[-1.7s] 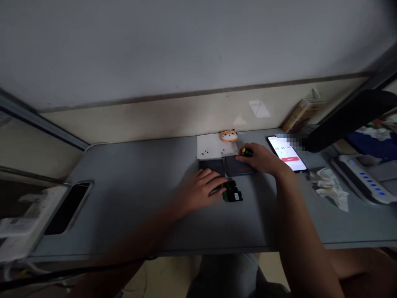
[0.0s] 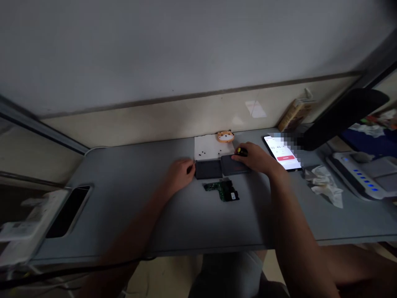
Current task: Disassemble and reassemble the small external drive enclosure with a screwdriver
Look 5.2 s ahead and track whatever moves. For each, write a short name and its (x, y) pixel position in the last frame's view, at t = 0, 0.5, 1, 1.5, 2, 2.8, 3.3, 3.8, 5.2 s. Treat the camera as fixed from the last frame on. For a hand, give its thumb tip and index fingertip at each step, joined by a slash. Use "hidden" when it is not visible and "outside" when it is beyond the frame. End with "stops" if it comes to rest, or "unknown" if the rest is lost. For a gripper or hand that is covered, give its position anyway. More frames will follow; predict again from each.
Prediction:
black and yellow screwdriver: (241, 151) (240, 152) (240, 151) (241, 150) (240, 147) (238, 166) (240, 166) (240, 166) (230, 189)
green circuit board: (224, 190) (224, 190) (224, 190) (224, 190) (224, 190) (224, 190) (224, 190) (224, 190) (220, 182)
left hand: (193, 165)/(189, 174) (193, 165)/(190, 173) (192, 165)/(191, 173) (193, 160)/(190, 171) (196, 163)/(192, 169) (193, 162)/(194, 157) (192, 163)/(193, 159) (192, 165)/(194, 161) (190, 167)/(194, 165)
right hand: (232, 157)/(235, 156) (231, 157)/(233, 154) (232, 157)/(233, 153) (233, 157)/(237, 156) (231, 152)/(233, 152) (233, 163)/(232, 164) (234, 161)/(234, 165) (235, 162)/(234, 165) (221, 190)/(219, 179)

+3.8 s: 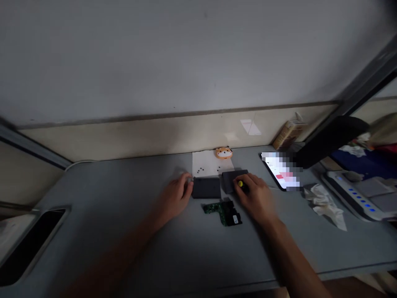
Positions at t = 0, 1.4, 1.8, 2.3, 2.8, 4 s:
black and yellow screwdriver: (241, 185) (233, 212) (227, 179) (224, 186) (219, 191) (243, 167)
green circuit board: (225, 212) (221, 204) (216, 173) (213, 183) (211, 187) (214, 192)
left hand: (190, 183)/(192, 179) (187, 185)/(192, 183) (187, 185)/(192, 182) (189, 185)/(194, 181) (190, 186)/(195, 184) (215, 198)/(220, 180)
right hand: (236, 181)/(234, 184) (224, 214)/(220, 200) (217, 181)/(219, 176) (218, 191)/(217, 185) (214, 197)/(213, 190) (242, 158)/(238, 165)

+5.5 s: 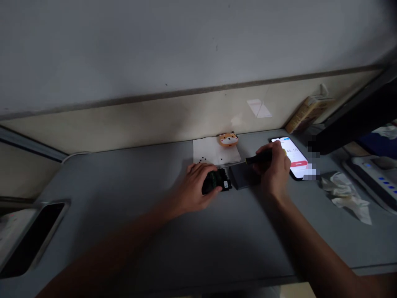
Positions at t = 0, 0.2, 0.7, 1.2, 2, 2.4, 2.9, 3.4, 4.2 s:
black and yellow screwdriver: (256, 160) (253, 162) (248, 165) (245, 168) (245, 164) (239, 162) (235, 154) (243, 154) (244, 155)
left hand: (217, 186)/(218, 173) (214, 179)/(216, 173) (213, 175)/(213, 177) (216, 179)/(214, 178) (221, 190)/(222, 170) (221, 190)/(221, 174) (220, 190)/(220, 176) (219, 188)/(221, 181) (217, 187)/(220, 181)
right hand: (279, 138)/(259, 154) (273, 139)/(255, 156) (266, 142)/(252, 161) (249, 159)/(246, 160) (239, 159)/(240, 161) (228, 162)/(234, 163) (220, 148)/(224, 153) (234, 144)/(237, 160) (248, 138)/(235, 149)

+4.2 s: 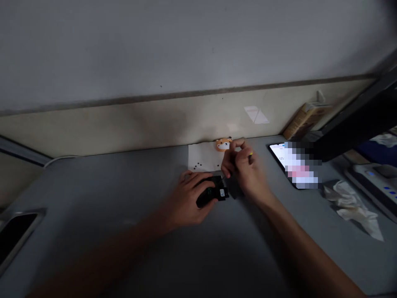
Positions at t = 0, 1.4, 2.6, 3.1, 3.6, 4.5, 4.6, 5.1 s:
left hand: (213, 197)/(216, 189) (212, 197)/(216, 190) (213, 196)/(216, 188) (209, 186)/(211, 188) (209, 185)/(211, 187) (213, 195)/(217, 176) stops
right hand: (246, 142)/(232, 154) (240, 146)/(229, 163) (250, 137)/(234, 154) (278, 122)/(247, 150) (281, 120)/(249, 151) (260, 133)/(242, 153) (260, 132)/(243, 152) (252, 136)/(238, 155)

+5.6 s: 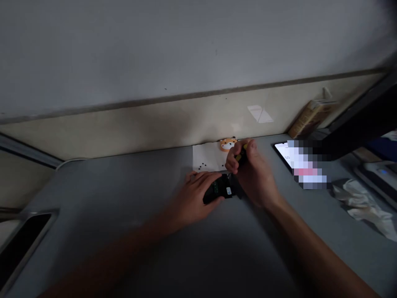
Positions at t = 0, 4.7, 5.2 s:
black and yellow screwdriver: (241, 156) (256, 163) (256, 166)
right hand: (251, 138)/(237, 156) (256, 153)/(245, 160) (254, 157)/(245, 159)

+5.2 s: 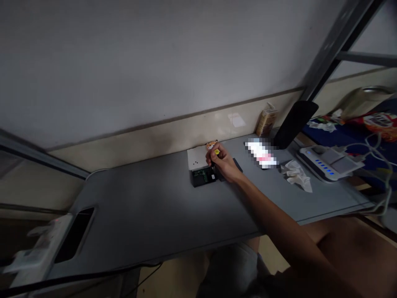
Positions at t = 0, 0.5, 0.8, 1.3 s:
right hand: (210, 151)/(213, 154) (216, 143)/(210, 153) (217, 140)/(215, 151) (218, 140)/(214, 151)

